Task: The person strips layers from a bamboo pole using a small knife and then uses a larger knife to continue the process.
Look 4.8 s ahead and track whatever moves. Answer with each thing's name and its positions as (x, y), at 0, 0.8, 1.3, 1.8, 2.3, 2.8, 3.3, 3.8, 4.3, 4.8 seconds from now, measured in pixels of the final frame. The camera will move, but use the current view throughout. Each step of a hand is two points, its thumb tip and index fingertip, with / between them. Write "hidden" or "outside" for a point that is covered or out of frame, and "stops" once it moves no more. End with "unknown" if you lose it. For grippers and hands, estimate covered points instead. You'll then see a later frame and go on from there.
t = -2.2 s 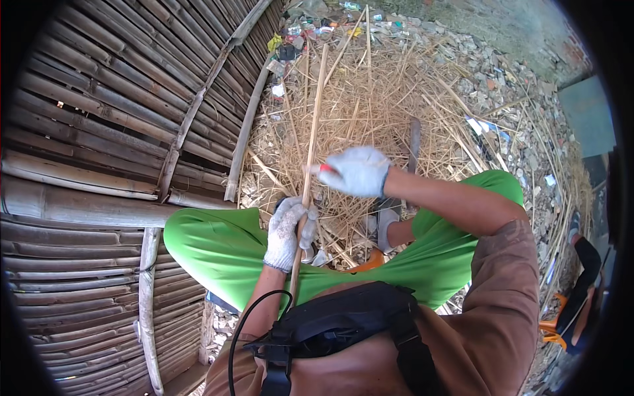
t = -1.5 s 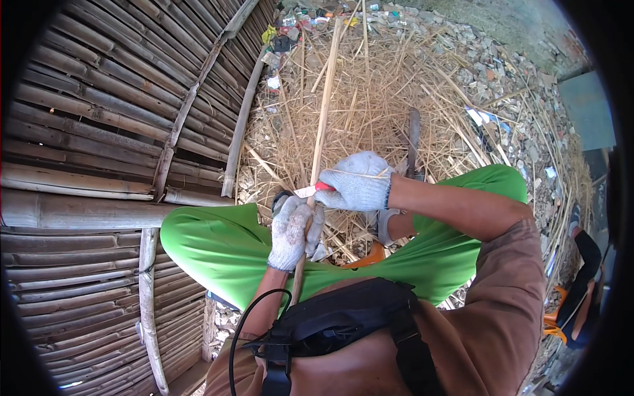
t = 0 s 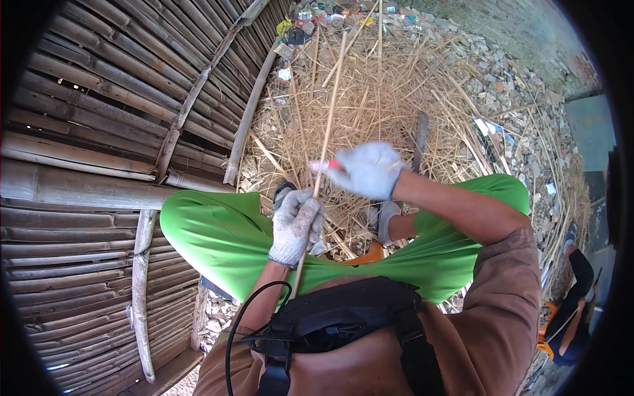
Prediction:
long pale bamboo strip: (321, 163) (332, 164) (324, 161) (366, 166) (324, 181) (335, 180) (334, 193) (259, 68) (392, 58) (271, 27)
small red-handled knife: (333, 164) (365, 97) (339, 148) (434, 48) (514, 175) hidden hidden (395, 130) (391, 110) (394, 94)
left hand: (314, 200)/(316, 199) (323, 209)/(323, 205) (314, 206)/(319, 202) (339, 233)/(337, 221) (321, 203)/(319, 192) (331, 202)/(330, 192) (335, 207)/(335, 193) (347, 121)/(382, 93) (392, 69)/(387, 65) outside
right hand: (333, 170)/(354, 171) (357, 102)/(375, 111) (336, 156)/(350, 157) (425, 45)/(432, 51) (546, 197)/(487, 230) unknown

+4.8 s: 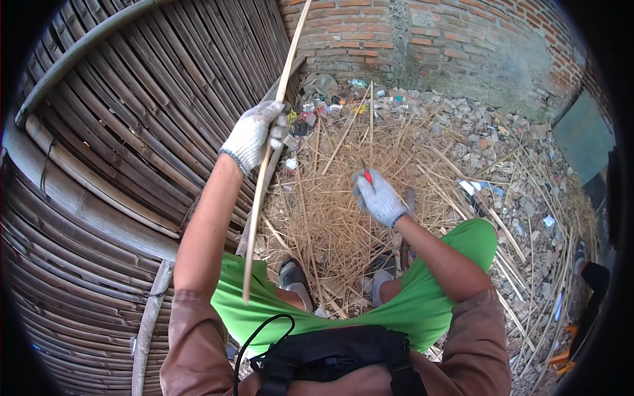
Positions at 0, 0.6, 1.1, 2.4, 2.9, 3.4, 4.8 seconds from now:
long pale bamboo strip: (271, 134) (334, 235) (341, 230) (342, 219) (338, 228) (342, 238) (339, 237)
small red-handled knife: (368, 176) (346, 240) (350, 239) (361, 224) (343, 245) (358, 223) (362, 221)
left hand: (282, 105)/(288, 109) (329, 255)/(331, 266) (331, 262)/(333, 270) (323, 256)/(337, 257) (324, 258)/(332, 261) (334, 268)/(337, 270) (325, 262)/(337, 263)
right hand: (358, 179)/(357, 181) (338, 244)/(351, 246) (341, 242)/(357, 245) (356, 225)/(368, 226) (335, 249)/(350, 253) (352, 227)/(367, 233) (359, 222)/(368, 228)

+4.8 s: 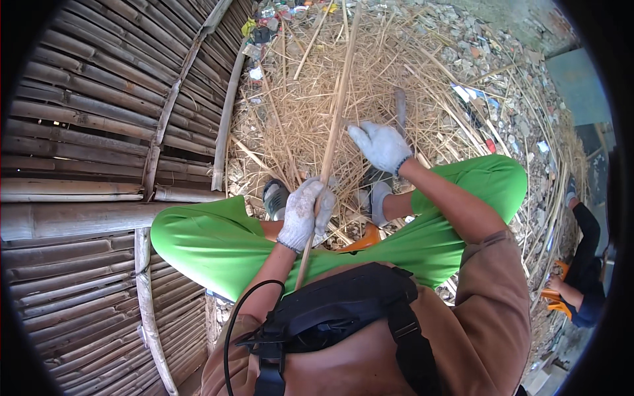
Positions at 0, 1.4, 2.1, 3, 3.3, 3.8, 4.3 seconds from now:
long pale bamboo strip: (330, 150) (343, 151) (325, 147) (330, 155) (333, 154) (354, 162) (359, 138)
small red-handled knife: (355, 128) (386, 94) (331, 177) (335, 166) (343, 142) (433, 46) (464, 55)
left hand: (317, 183)/(332, 182) (328, 190)/(337, 188) (315, 186)/(326, 188) (328, 191)/(329, 195) (333, 201)/(332, 204) (306, 260)/(304, 246) (317, 239)/(316, 230)
right hand: (352, 129)/(361, 135) (380, 93)/(387, 104) (326, 187)/(339, 181) (343, 172)/(347, 168) (353, 142)/(359, 141) (439, 54)/(442, 56) (454, 55)/(462, 61)

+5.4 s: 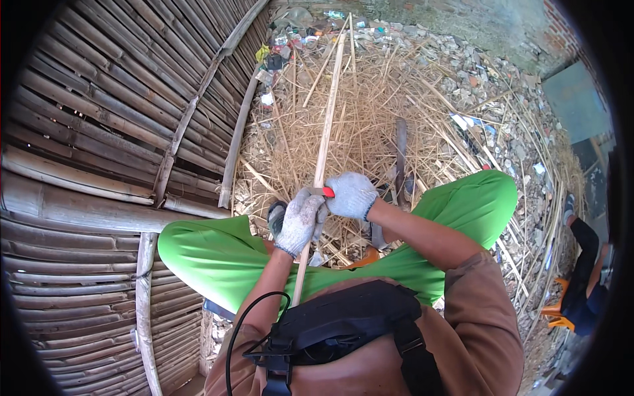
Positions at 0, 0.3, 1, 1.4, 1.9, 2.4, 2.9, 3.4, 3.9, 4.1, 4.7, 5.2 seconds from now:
long pale bamboo strip: (321, 168) (325, 171) (354, 176) (362, 173) (316, 167) (311, 169) (318, 166) (344, 159) (390, 171) (359, 151) (337, 162) (332, 168)
small red-handled knife: (328, 192) (333, 184) (388, 109) (448, 60) (392, 129) (323, 185) (330, 170) (370, 110) (456, 67) (438, 103) (351, 165) (336, 183)
left hand: (319, 197)/(324, 198) (325, 200)/(328, 201) (344, 227)/(343, 226) (308, 271)/(305, 264) (319, 196)/(319, 198) (310, 195)/(315, 200) (316, 198)/(322, 203) (331, 220)/(330, 225) (345, 245)/(345, 251) (336, 228)/(337, 230) (325, 194)/(334, 198) (325, 197)/(333, 206)
right hand: (329, 199)/(334, 195) (334, 187)/(342, 182) (387, 114)/(391, 113) (448, 68)/(451, 68) (390, 138)/(398, 136) (320, 192)/(330, 189) (332, 176)/(337, 174) (372, 113)/(376, 114) (454, 73)/(459, 79) (434, 107)/(442, 110) (352, 169)/(361, 169) (342, 186)/(347, 183)

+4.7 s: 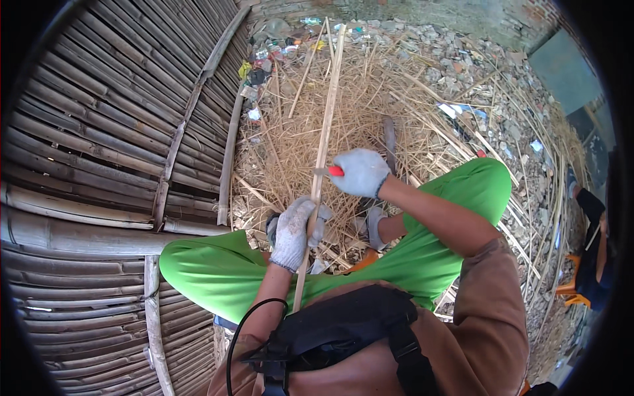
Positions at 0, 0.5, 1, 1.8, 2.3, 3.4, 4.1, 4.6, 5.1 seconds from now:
long pale bamboo strip: (319, 170) (316, 177) (352, 174) (306, 169) (309, 167) (342, 171) (307, 179) (326, 181) (346, 179)
small red-handled knife: (335, 171) (324, 191) (400, 73) (316, 189) (317, 177) (424, 46) (315, 194) (341, 134) (403, 49)
left hand: (310, 203)/(321, 206) (311, 206)/(321, 214) (328, 246)/(333, 248) (299, 202)/(307, 200) (302, 203)/(314, 210) (308, 257)/(311, 251) (298, 202)/(311, 204) (315, 220)/(324, 227) (307, 261)/(311, 256)
right hand: (336, 175)/(346, 174) (330, 193)/(335, 189) (403, 83)/(407, 83) (318, 194)/(328, 190) (321, 182)/(328, 176) (425, 54)/(434, 54) (318, 200)/(325, 195) (343, 148)/(349, 146) (400, 58)/(407, 59)

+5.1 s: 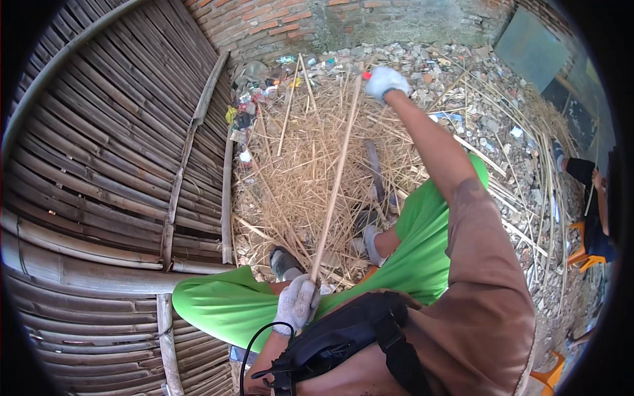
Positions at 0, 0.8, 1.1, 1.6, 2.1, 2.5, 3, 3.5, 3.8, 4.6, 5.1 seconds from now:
long pale bamboo strip: (333, 203) (284, 209) (279, 208) (300, 193) (295, 206) (291, 206) (284, 210) (295, 204) (309, 204) (277, 206) (301, 221)
small red-handled knife: (367, 75) (296, 227) (289, 214) (306, 132) (358, 87) (303, 199) (297, 223) (304, 166) (328, 106) (389, 97) (335, 171)
left hand: (309, 281)/(312, 277) (279, 231)/(294, 231) (277, 233)/(291, 235) (299, 253)/(310, 257) (293, 261)/(300, 261) (287, 228)/(295, 226) (284, 235)/(291, 230) (297, 245)/(293, 239) (307, 273)/(304, 262) (277, 248)/(283, 252) (296, 251)/(300, 251)
right hand: (365, 85)/(372, 84) (302, 230)/(305, 225) (298, 214)/(304, 210) (316, 136)/(318, 133) (358, 94)/(364, 93) (304, 208)/(310, 205) (303, 229)/(306, 224) (303, 177)/(308, 175) (332, 112)/(335, 109) (382, 108)/(390, 106) (335, 178)/(343, 172)

